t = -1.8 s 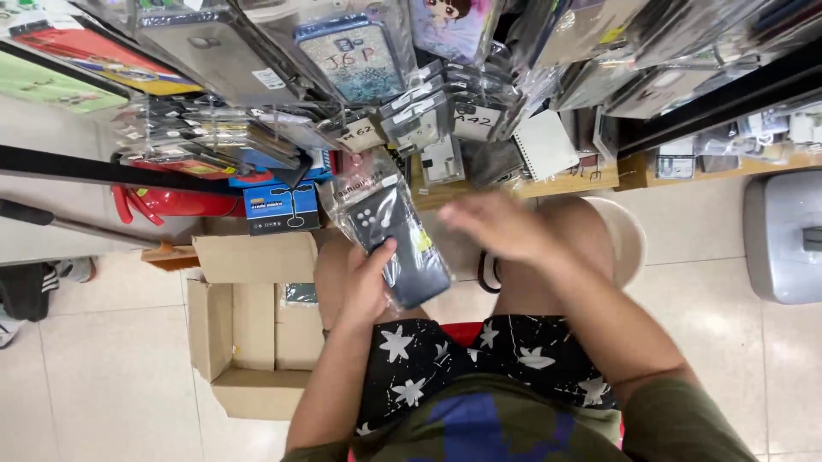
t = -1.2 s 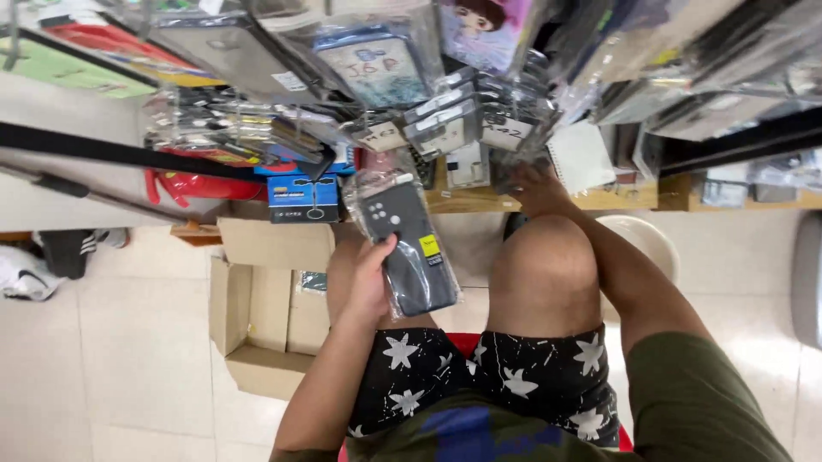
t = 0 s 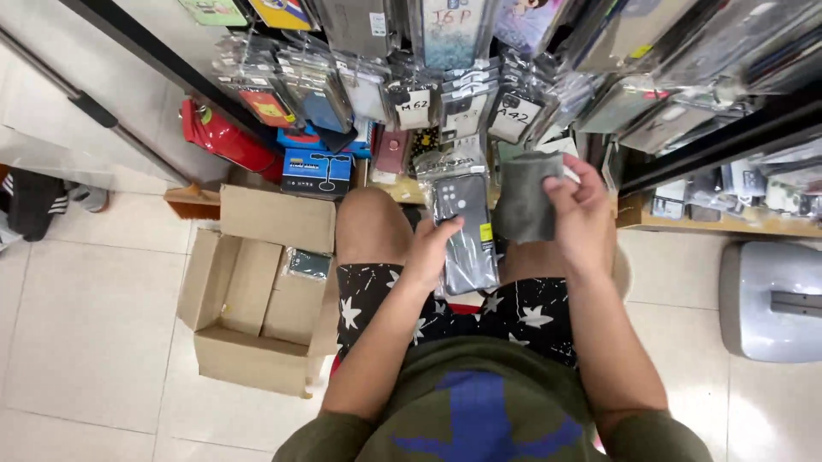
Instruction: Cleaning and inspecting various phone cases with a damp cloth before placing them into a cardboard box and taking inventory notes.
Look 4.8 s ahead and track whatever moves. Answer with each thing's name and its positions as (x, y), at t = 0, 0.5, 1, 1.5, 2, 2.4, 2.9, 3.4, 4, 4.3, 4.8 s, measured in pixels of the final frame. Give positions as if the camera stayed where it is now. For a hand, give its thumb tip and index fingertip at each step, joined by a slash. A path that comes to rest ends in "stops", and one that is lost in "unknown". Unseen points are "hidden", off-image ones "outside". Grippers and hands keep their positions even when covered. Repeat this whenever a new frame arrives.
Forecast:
black phone case in clear plastic sleeve: (462, 227) (461, 228) (466, 236) (433, 226) (441, 221) (468, 248) (448, 248) (450, 248) (451, 254) (440, 247) (420, 244)
gray cleaning cloth: (528, 198) (452, 257) (443, 231) (522, 218) (454, 246) (470, 210) (467, 232) (494, 232) (449, 244) (503, 222) (463, 265)
left hand: (464, 216)/(452, 219) (426, 222)/(477, 214) (438, 246)/(466, 221) (421, 233)/(438, 206) (405, 241)/(442, 211) (469, 259)/(477, 224) (471, 253)/(475, 239) (460, 254)/(466, 240) (458, 250)/(461, 258) (437, 247)/(428, 217) (397, 232)/(384, 208)
right hand: (551, 182)/(567, 158) (441, 300)/(443, 250) (445, 245)/(441, 197) (546, 212)/(524, 185) (432, 297)/(439, 241) (479, 219)/(475, 172) (480, 276)/(466, 224) (508, 219)/(491, 233) (446, 274)/(430, 234) (520, 221)/(495, 207) (464, 260)/(462, 232)

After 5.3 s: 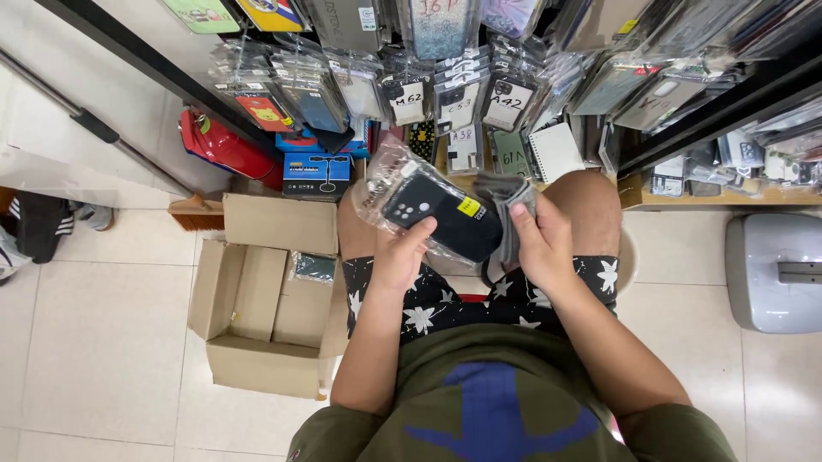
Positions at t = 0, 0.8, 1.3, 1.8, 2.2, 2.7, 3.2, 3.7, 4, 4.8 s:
black phone case in clear plastic sleeve: (434, 209) (436, 205) (427, 208) (442, 216) (445, 222) (430, 201) (423, 202) (445, 218) (457, 208) (441, 221)
gray cleaning cloth: (509, 214) (510, 204) (507, 204) (507, 190) (444, 197) (431, 232) (458, 276) (436, 298) (449, 254) (498, 184)
left hand: (434, 211)/(419, 184) (418, 216)/(415, 191) (436, 218)/(435, 201) (448, 219)/(442, 200) (425, 219)/(456, 204) (406, 216)/(445, 182) (403, 200)/(430, 180) (434, 211)/(446, 193) (448, 231)/(462, 215) (432, 215)/(447, 192)
right hand: (513, 204)/(501, 196) (515, 195)/(505, 185) (506, 207)/(495, 194) (519, 229)/(515, 181) (452, 239)/(436, 188) (424, 277)/(408, 234) (477, 281)/(452, 265) (451, 321)/(417, 297) (469, 280)/(438, 253) (521, 193)/(494, 172)

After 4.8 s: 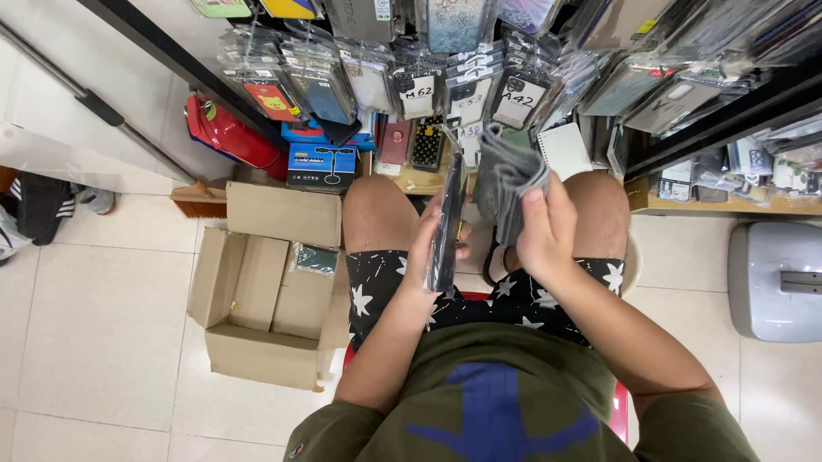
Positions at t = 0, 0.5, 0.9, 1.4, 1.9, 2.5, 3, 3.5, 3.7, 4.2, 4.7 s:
black phone case in clear plastic sleeve: (447, 216) (454, 208) (461, 259) (478, 233) (478, 233) (479, 231) (462, 250) (460, 226) (457, 232) (437, 205) (464, 213)
gray cleaning cloth: (509, 180) (440, 272) (482, 203) (547, 204) (469, 237) (542, 202) (481, 221) (512, 235) (496, 225) (443, 274) (463, 215)
left hand: (438, 209)/(454, 186) (447, 210)/(464, 190) (445, 253)/(480, 214) (479, 261)/(491, 231) (478, 246)/(492, 234) (477, 249)/(499, 208) (474, 255)/(478, 251) (453, 211)/(399, 174) (446, 208)/(457, 182) (396, 206)/(460, 188) (432, 236)/(471, 214)
right hand: (532, 190)/(505, 168) (460, 301)/(426, 282) (497, 237)/(480, 196) (568, 222)/(552, 193) (460, 295)/(437, 254) (568, 216)/(545, 188) (498, 239)/(469, 197) (528, 196)/(501, 207) (525, 197)/(498, 209) (433, 319)/(417, 271) (452, 243)/(452, 179)

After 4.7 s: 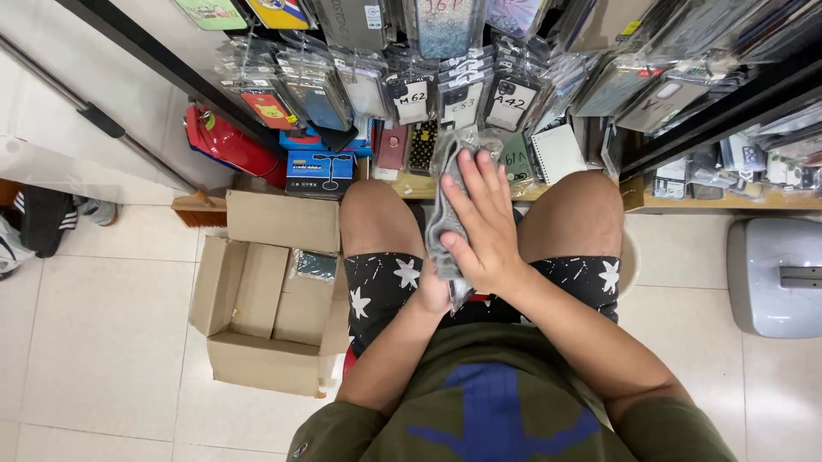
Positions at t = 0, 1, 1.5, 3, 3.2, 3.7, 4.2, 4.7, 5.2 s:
black phone case in clear plastic sleeve: (459, 212) (452, 201) (474, 242) (468, 263) (474, 258) (447, 236) (454, 230) (408, 199) (378, 197)
gray cleaning cloth: (455, 212) (450, 228) (498, 168) (455, 226) (483, 208) (487, 243) (491, 189) (432, 262) (497, 245)
left hand: (427, 235)/(465, 213) (412, 218)/(449, 191) (470, 254)/(463, 204) (470, 248)/(483, 235) (480, 248)/(487, 221) (435, 198)/(406, 171) (432, 212)/(443, 187) (387, 199)/(412, 175) (342, 191)/(345, 171)
right hand: (445, 240)/(443, 177) (447, 263)/(438, 214) (519, 150)/(489, 144) (460, 224)/(443, 201) (502, 192)/(479, 184) (509, 219)/(490, 217) (497, 207)/(484, 170) (433, 301)/(417, 272) (519, 224)/(503, 229)

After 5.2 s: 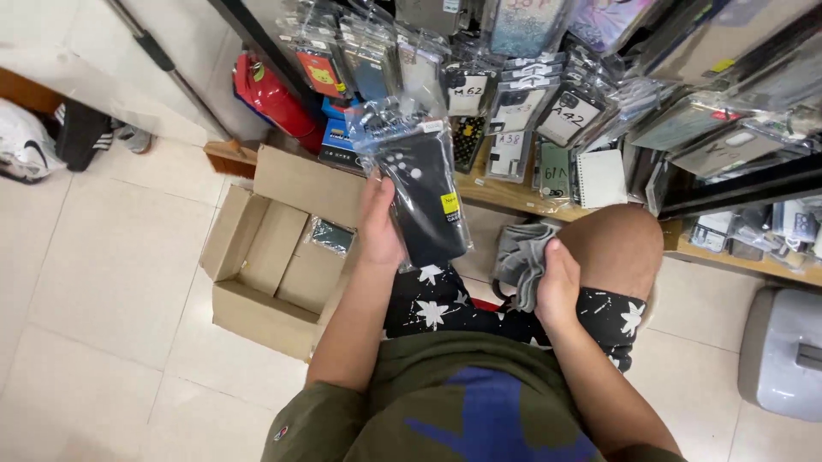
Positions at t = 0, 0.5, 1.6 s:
black phone case in clear plastic sleeve: (420, 190) (273, 247) (387, 229)
gray cleaning cloth: (524, 262) (511, 255) (489, 166)
left hand: (387, 177)/(392, 156) (259, 247)/(252, 247) (368, 222)/(365, 214)
right hand: (552, 245)/(534, 247) (541, 225)/(524, 234) (513, 156)/(516, 158)

